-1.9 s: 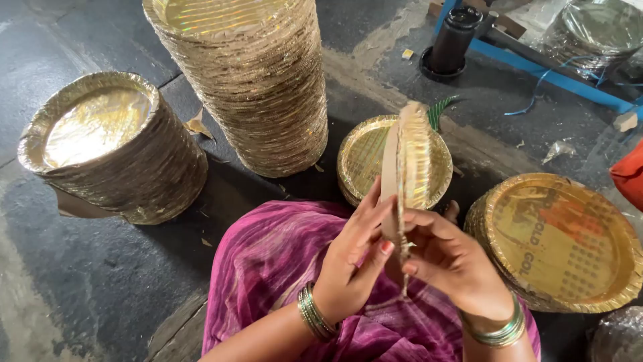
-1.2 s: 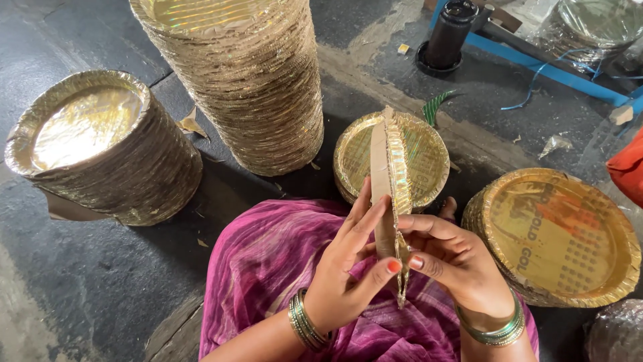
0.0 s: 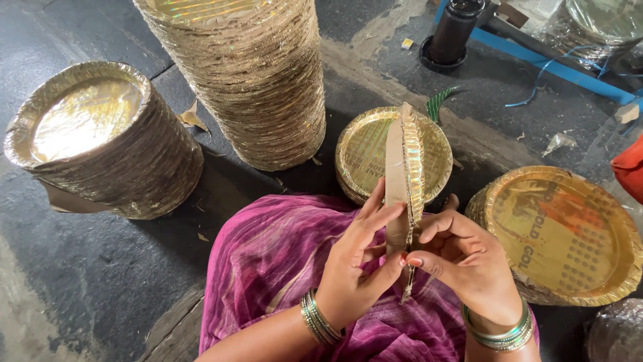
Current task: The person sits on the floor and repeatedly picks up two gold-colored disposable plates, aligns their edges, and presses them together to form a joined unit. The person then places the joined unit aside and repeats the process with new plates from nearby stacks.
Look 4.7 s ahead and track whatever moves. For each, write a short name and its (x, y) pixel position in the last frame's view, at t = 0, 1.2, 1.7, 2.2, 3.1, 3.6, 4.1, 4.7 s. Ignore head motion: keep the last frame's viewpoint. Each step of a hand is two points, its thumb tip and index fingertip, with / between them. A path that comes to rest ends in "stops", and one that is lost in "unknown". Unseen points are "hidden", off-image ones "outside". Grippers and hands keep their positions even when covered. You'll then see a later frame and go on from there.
striped holographic gold paper plate: (413, 191) (410, 187) (632, 149) (535, 222) hidden hidden hidden hidden
orange-gold printed paper plate: (397, 196) (346, 223) (335, 179) (340, 194) (560, 238) stops
striped holographic gold paper plate: (382, 156) (382, 156) (382, 156) (382, 156) (382, 156) (280, 154) (276, 139) (327, 139)
left hand: (399, 258)/(399, 204) (329, 211)/(316, 172) (280, 194)/(278, 183) (298, 200)/(297, 192) (302, 182)/(304, 177) (324, 190)/(325, 181) (339, 197)/(339, 183) (353, 224)/(353, 185)
right hand: (417, 257)/(423, 242) (432, 270)/(410, 249) outside (493, 262)/(493, 238) (387, 215)/(390, 196) (372, 209)/(359, 189) (366, 185)/(363, 168) (387, 224)/(379, 203)

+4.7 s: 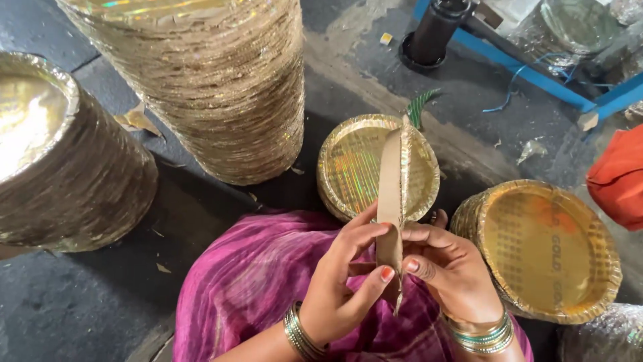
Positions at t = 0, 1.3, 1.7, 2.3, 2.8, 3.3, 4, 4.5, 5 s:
striped holographic gold paper plate: (404, 209) (404, 213) (407, 214) (408, 213) (408, 211) (411, 211) (427, 199) (366, 233) (522, 233)
orange-gold printed paper plate: (389, 209) (383, 216) (382, 217) (381, 217) (378, 214) (383, 216) (378, 238) (359, 270) (384, 253)
left hand: (386, 271)/(384, 225) (383, 267)/(378, 228) (383, 264)/(376, 227) (386, 267)/(376, 227) (382, 262)/(373, 224) (386, 270)/(376, 230) (362, 244)/(355, 221) (349, 234)/(337, 198) (321, 234)/(327, 191)
right hand: (413, 260)/(400, 233) (405, 270)/(393, 236) (408, 267)/(394, 237) (406, 268)/(394, 235) (406, 264)/(392, 234) (407, 264)/(395, 235) (397, 249)/(390, 220) (373, 315)/(374, 279) (642, 332)/outside

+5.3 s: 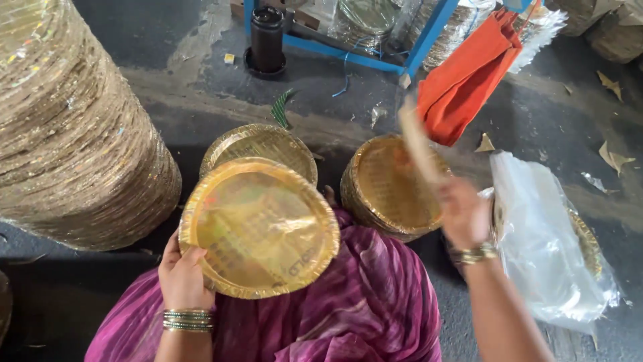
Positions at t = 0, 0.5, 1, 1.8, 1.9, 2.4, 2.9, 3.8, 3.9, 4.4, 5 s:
striped holographic gold paper plate: (424, 151) (406, 185) hidden hidden hidden hidden hidden hidden hidden hidden hidden
orange-gold printed paper plate: (259, 227) (325, 198) (402, 190) (417, 185) stops
striped holographic gold paper plate: (258, 153) (258, 153) (258, 153) (232, 203) (222, 236) (237, 183) (303, 178) (283, 202) (283, 202) (287, 198) (276, 211)
orange-gold printed paper plate: hidden hidden hidden hidden hidden (231, 192) (299, 181) (276, 206) (276, 206) (276, 204) (267, 216)
left hand: (201, 247)/(190, 222) (284, 263)/(282, 235) (173, 238)/(174, 224) (209, 220)/(202, 220) (211, 238)/(182, 221) (283, 292)/(210, 226) (304, 268)/(265, 237) (276, 272)/(264, 214) (281, 273)/(266, 212) (284, 269)/(263, 215) (289, 268)/(262, 223)
right hand: (452, 199)/(442, 188) (358, 264)/(342, 250) (362, 222)/(367, 204) (277, 245)/(262, 234) (277, 279)/(259, 262) (288, 250)/(276, 212) (298, 263)/(297, 201) (307, 252)/(290, 215) (305, 254)/(286, 218) (307, 251)/(287, 219) (298, 254)/(276, 223)

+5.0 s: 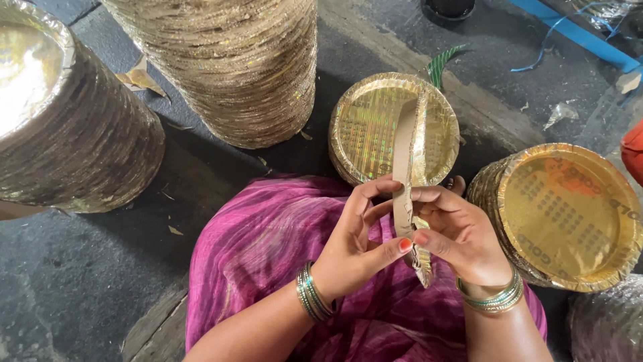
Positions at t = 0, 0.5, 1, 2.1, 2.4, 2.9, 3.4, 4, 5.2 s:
striped holographic gold paper plate: (419, 183) (415, 183) (410, 178) (412, 177) (413, 177) (409, 177) (407, 179) (402, 169) (634, 159)
orange-gold printed paper plate: (403, 183) (398, 183) (394, 178) (396, 177) (397, 177) (390, 177) (385, 180) (376, 229) (372, 153)
left hand: (407, 246)/(394, 187) (404, 244)/(390, 184) (406, 237)/(391, 179) (406, 240)/(389, 174) (403, 237)/(389, 175) (399, 235)/(384, 176) (402, 227)/(388, 220) (365, 211)/(350, 155) (314, 163)/(307, 144)
right hand: (418, 236)/(406, 193) (426, 228)/(408, 193) (424, 229)/(411, 194) (425, 223)/(412, 192) (426, 221)/(412, 192) (415, 228)/(405, 194) (410, 222)/(406, 191) (399, 222)/(378, 204) (602, 232)/(592, 228)

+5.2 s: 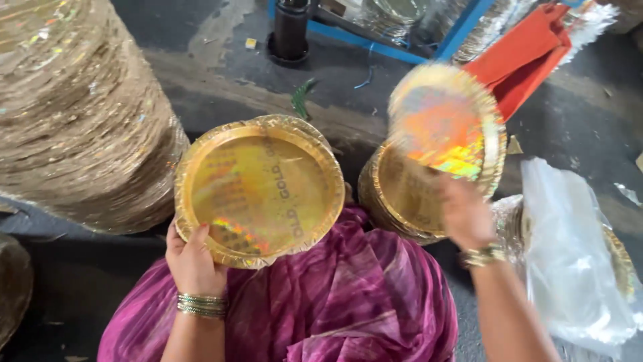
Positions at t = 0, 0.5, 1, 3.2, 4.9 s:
striped holographic gold paper plate: (447, 133) (422, 178) hidden hidden hidden
orange-gold printed paper plate: (259, 193) (327, 193) (421, 177) (427, 185) (427, 185)
left hand: (204, 223)/(191, 207) (265, 229)/(245, 204) (252, 226)/(247, 217) outside (305, 311)/(319, 279)
right hand: (451, 191)/(445, 190) (360, 264)/(356, 237) (390, 222)/(391, 205) unknown

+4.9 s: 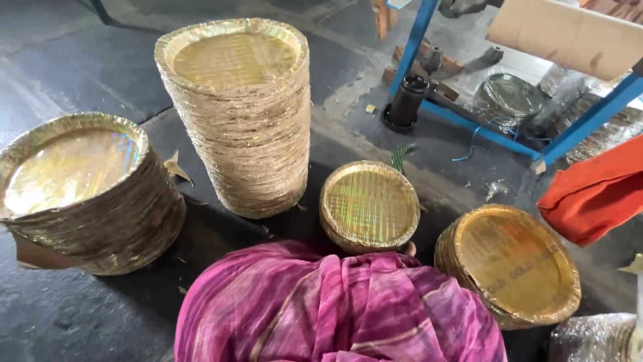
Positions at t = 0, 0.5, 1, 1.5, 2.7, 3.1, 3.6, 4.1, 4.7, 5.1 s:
stuck pair of gold paper plates: (370, 204) (370, 204) (370, 204) (370, 204) (370, 204) (370, 204) (349, 207) (322, 232) (373, 214) (364, 219)
left hand: (352, 317)/(370, 296) (330, 357)/(343, 341) (300, 333)/(315, 319) (374, 340)/(390, 338) outside outside (312, 219)/(313, 209) (299, 224)/(296, 210) (352, 254)/(355, 215) (355, 249)/(354, 213)

